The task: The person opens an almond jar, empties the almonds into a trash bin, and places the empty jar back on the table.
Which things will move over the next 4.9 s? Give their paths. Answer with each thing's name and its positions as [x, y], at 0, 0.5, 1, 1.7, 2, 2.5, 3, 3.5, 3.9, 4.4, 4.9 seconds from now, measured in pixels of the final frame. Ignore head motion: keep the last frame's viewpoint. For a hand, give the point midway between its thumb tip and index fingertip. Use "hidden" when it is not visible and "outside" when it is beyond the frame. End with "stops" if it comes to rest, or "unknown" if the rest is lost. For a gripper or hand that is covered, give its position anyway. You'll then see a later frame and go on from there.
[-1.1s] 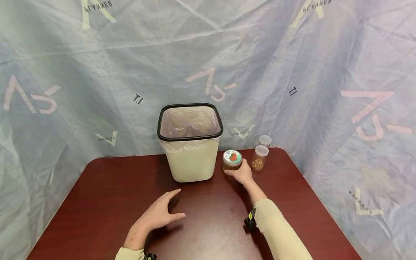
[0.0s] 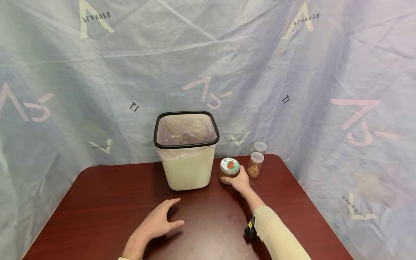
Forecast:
wide clear almond jar: [229, 173] [229, 176] [225, 180] [216, 191] [213, 194] [206, 200] [204, 203] [204, 205] [203, 205] [200, 205] [200, 201]
round jar lid with fruit label: [229, 165] [229, 170] [224, 174] [210, 188] [206, 192] [196, 198] [192, 202] [191, 204] [189, 205] [186, 204] [186, 199]
left hand: [182, 211] [184, 209] [186, 208] [190, 200] [192, 198] [197, 198] [201, 203] [200, 204] [198, 205] [195, 204] [194, 197]
right hand: [230, 173] [230, 176] [225, 181] [214, 193] [211, 196] [203, 200] [201, 204] [202, 206] [202, 208] [199, 208] [200, 204]

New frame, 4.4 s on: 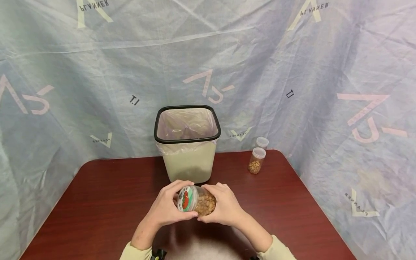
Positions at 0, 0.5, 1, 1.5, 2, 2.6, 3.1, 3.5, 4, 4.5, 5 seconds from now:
left hand: [196, 199] [195, 193] [184, 196] [184, 199] [185, 201] [184, 203] [182, 201] [186, 203] stops

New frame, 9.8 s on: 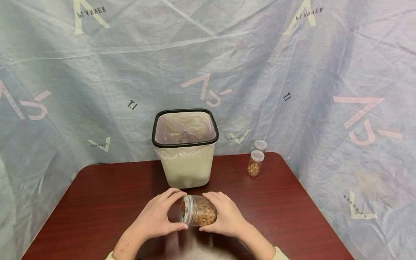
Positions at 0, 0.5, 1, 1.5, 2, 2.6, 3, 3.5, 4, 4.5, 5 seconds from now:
round jar lid with fruit label: [187, 210] [185, 210] [185, 211] [184, 212] [181, 211] [167, 210] [153, 209] [143, 204] [129, 199] [118, 195] [108, 195]
left hand: [188, 212] [187, 209] [186, 212] [186, 211] [185, 208] [169, 209] [153, 209] [145, 205] [130, 199] [118, 196] [108, 197]

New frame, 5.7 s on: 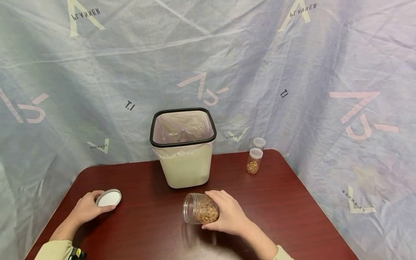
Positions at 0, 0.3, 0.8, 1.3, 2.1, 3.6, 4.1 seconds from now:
wide clear almond jar: [202, 209] [202, 208] [203, 206] [205, 203] [202, 205] [216, 185] [230, 142]
left hand: [108, 200] [109, 202] [108, 204] [111, 186] [134, 137] [156, 122] [155, 121]
right hand: [204, 211] [204, 210] [205, 208] [207, 205] [204, 207] [218, 187] [232, 144]

